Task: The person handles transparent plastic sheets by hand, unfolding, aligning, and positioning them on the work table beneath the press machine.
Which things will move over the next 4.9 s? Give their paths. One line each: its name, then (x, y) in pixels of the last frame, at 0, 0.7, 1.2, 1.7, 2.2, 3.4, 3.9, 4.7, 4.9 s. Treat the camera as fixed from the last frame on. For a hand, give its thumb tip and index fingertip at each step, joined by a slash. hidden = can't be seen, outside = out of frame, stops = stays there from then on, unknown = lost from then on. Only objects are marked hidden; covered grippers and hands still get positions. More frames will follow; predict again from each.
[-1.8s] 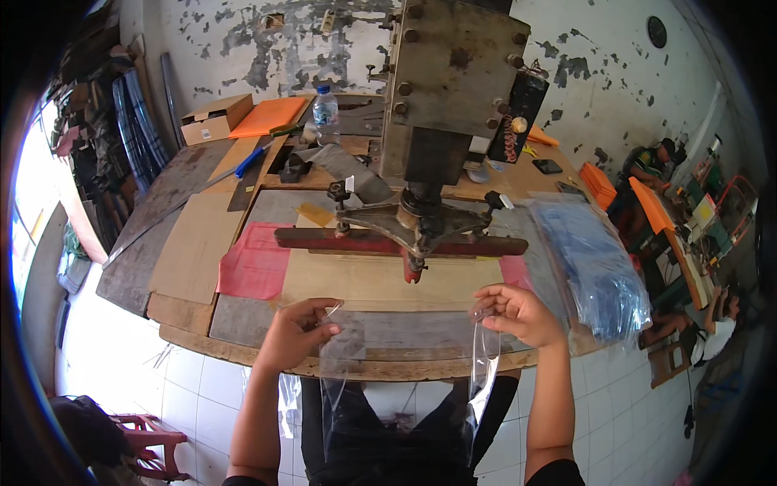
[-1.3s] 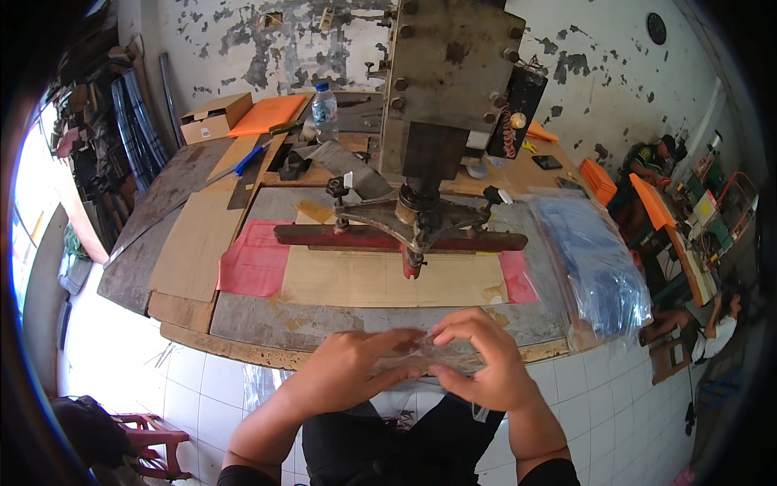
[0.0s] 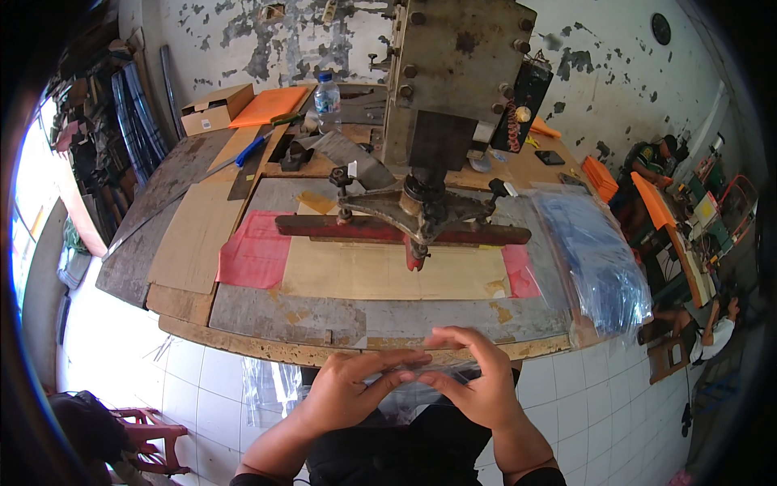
clear plastic sheet: (407, 391) (409, 386) (413, 378) (423, 369) (414, 379) (432, 373) (438, 360) (424, 357) (415, 369)
left hand: (410, 377)/(416, 352) (403, 356)/(413, 337) (373, 377)/(366, 350) (349, 331)/(347, 327) (355, 307)/(349, 295) (392, 379)/(388, 341) (346, 370)/(339, 361) (335, 312)/(334, 294) (337, 311)/(340, 295)
right hand: (429, 364)/(440, 338) (423, 364)/(434, 354) (468, 331)/(465, 318) (504, 301)/(499, 303) (481, 290)/(478, 296) (471, 332)/(478, 322) (547, 303)/(550, 296) (508, 297)/(507, 300) (485, 302)/(490, 301)

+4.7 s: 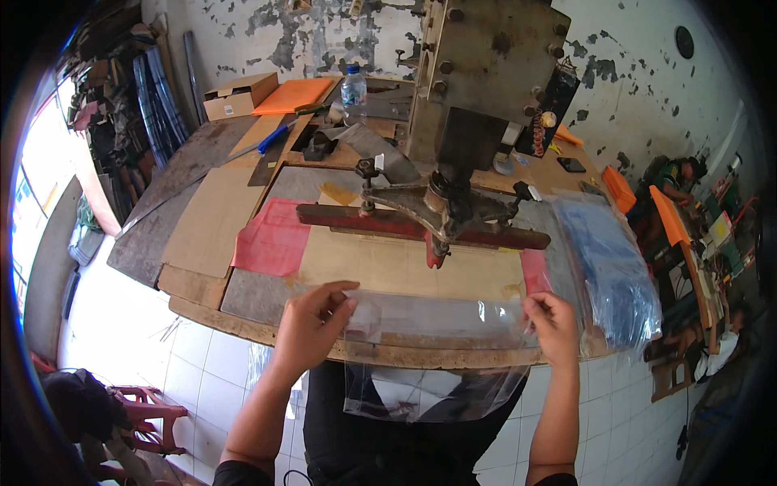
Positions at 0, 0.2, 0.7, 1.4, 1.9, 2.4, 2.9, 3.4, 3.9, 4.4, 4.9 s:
clear plastic sheet: (437, 356) (426, 367) (427, 371) (431, 366) (422, 363) (424, 359) (427, 359) (424, 358) (434, 363) (470, 412) (422, 385)
left hand: (351, 304)/(352, 286) (353, 303)/(357, 287) (384, 345)/(387, 318) (420, 371)/(420, 328) (402, 372)/(392, 326) (417, 373)/(397, 325) (402, 372)/(388, 324) (398, 366)/(375, 316) (399, 362)/(380, 315) (381, 432)/(396, 338) (347, 377)/(351, 362)
right hand: (525, 301)/(522, 305) (500, 305)/(505, 304) (479, 345)/(479, 323) (451, 360)/(471, 319) (451, 362)/(474, 319) (427, 366)/(424, 331) (487, 359)/(494, 334) (499, 380)/(506, 346) (490, 391)/(490, 381) (566, 345)/(569, 329) (505, 376)/(534, 339)

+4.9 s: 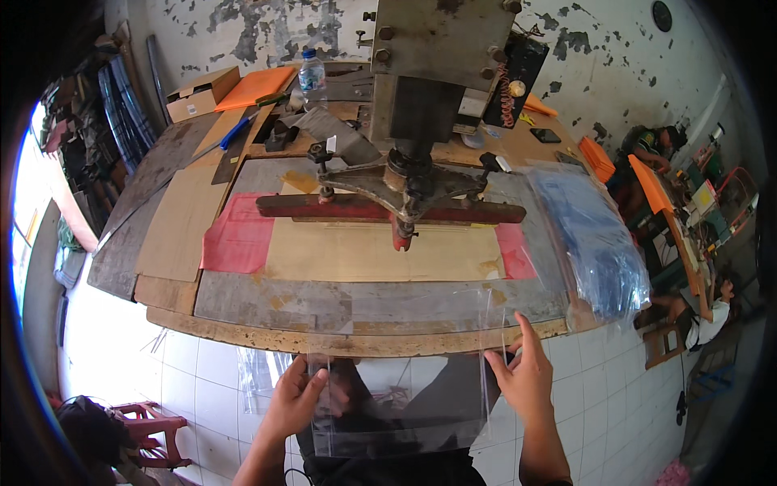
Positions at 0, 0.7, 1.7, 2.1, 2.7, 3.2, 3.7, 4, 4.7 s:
clear plastic sheet: (403, 374) (396, 352) (404, 342) (418, 340) (396, 364) (427, 336) (406, 330) (410, 336) (414, 336)
left hand: (324, 372)/(329, 356) (333, 333)/(300, 294) (339, 315)/(345, 305) (356, 321)/(346, 300) (408, 318)/(404, 290) (332, 314)/(336, 287) (331, 282)/(334, 268) (333, 289)/(334, 277) (337, 302)/(324, 260)
right hand: (491, 358)/(518, 317) (450, 346)/(465, 303) (468, 324)/(476, 294) (494, 315)/(501, 308) (432, 331)/(434, 298) (525, 273)/(521, 267) (488, 275)/(483, 280) (494, 277)/(489, 281) (501, 278)/(512, 267)

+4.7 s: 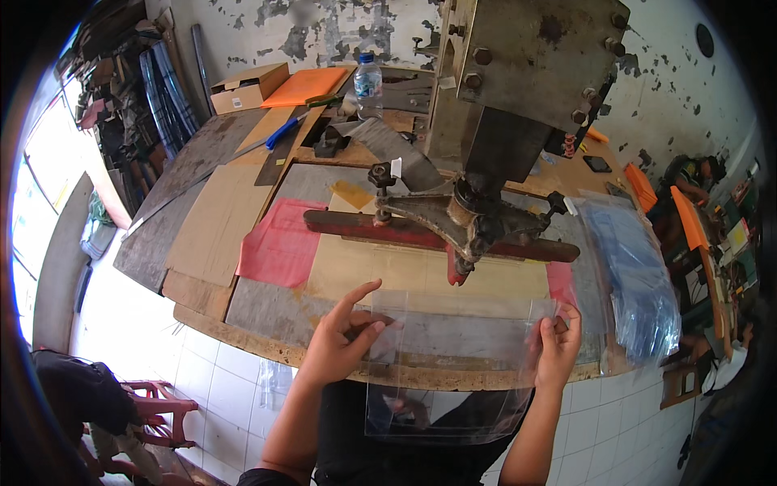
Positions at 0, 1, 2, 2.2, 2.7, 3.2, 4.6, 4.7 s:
clear plastic sheet: (453, 368) (447, 367) (429, 365) (430, 366) (436, 369) (438, 369) stops
left hand: (380, 328)/(370, 282) (365, 324)/(374, 297) (350, 315)/(354, 281) (351, 316)/(356, 282) (355, 319)/(359, 285) (358, 318)/(354, 278) (368, 315)/(365, 290) (368, 315)/(365, 290)
right hand: (546, 317)/(557, 305) (530, 329)/(540, 312) (526, 331)/(531, 312) (527, 328)/(531, 312) (531, 322)/(532, 313) unknown

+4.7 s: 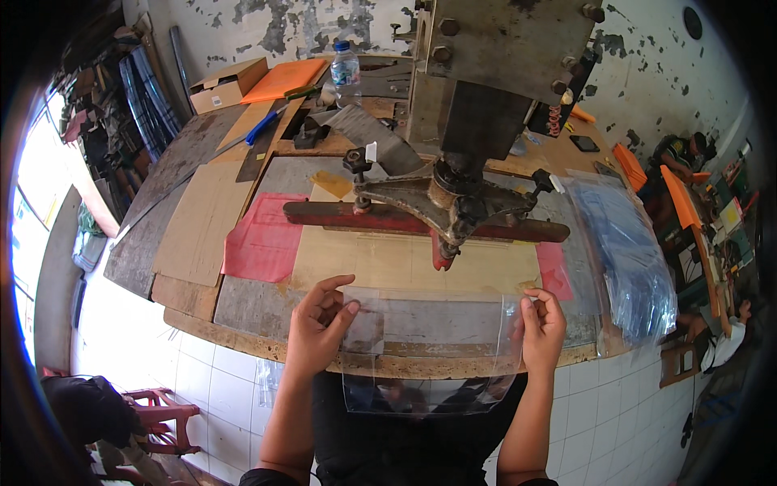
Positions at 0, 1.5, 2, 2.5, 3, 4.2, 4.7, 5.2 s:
left hand: (355, 306)/(350, 281) (355, 307)/(350, 276) (356, 308)/(349, 277) (368, 315)/(361, 296) (367, 316)/(365, 306) (369, 316)/(367, 310) (366, 313)/(367, 308) (364, 312)/(365, 306)
right hand: (526, 300)/(525, 294) (524, 298)/(526, 292) (525, 298)/(527, 292) (521, 305)/(522, 290) (513, 311)/(517, 297) (507, 314)/(504, 316) (507, 313)/(503, 312) (497, 316)/(494, 316)

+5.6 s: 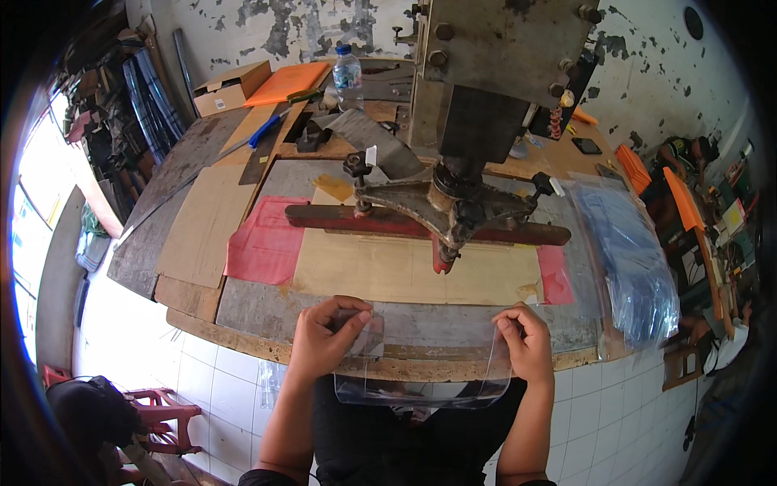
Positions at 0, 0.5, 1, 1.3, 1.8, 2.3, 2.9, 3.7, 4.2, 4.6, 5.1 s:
clear plastic sheet: (424, 357) (427, 355) (431, 355) (431, 354) (431, 353) (432, 353) (431, 353) (407, 357) (227, 415) (263, 409) (271, 380)
left hand: (365, 315)/(365, 310) (359, 309)/(359, 303) (355, 307)/(363, 301) (356, 307)/(363, 299) (353, 306)/(362, 293) (353, 307)/(363, 294) (352, 308)/(362, 296) (319, 349)/(312, 318) (181, 411)/(181, 408) (221, 391)/(220, 391) (234, 364)/(233, 361)
right hand: (499, 320)/(497, 322) (506, 318)/(506, 316) (512, 313)/(510, 312) (511, 314)/(510, 312) (511, 313)/(511, 311) (511, 314)/(511, 311) (512, 314)/(512, 309) (511, 321)/(510, 302) (515, 315)/(509, 300) (519, 311)/(513, 300) (522, 309)/(519, 298)

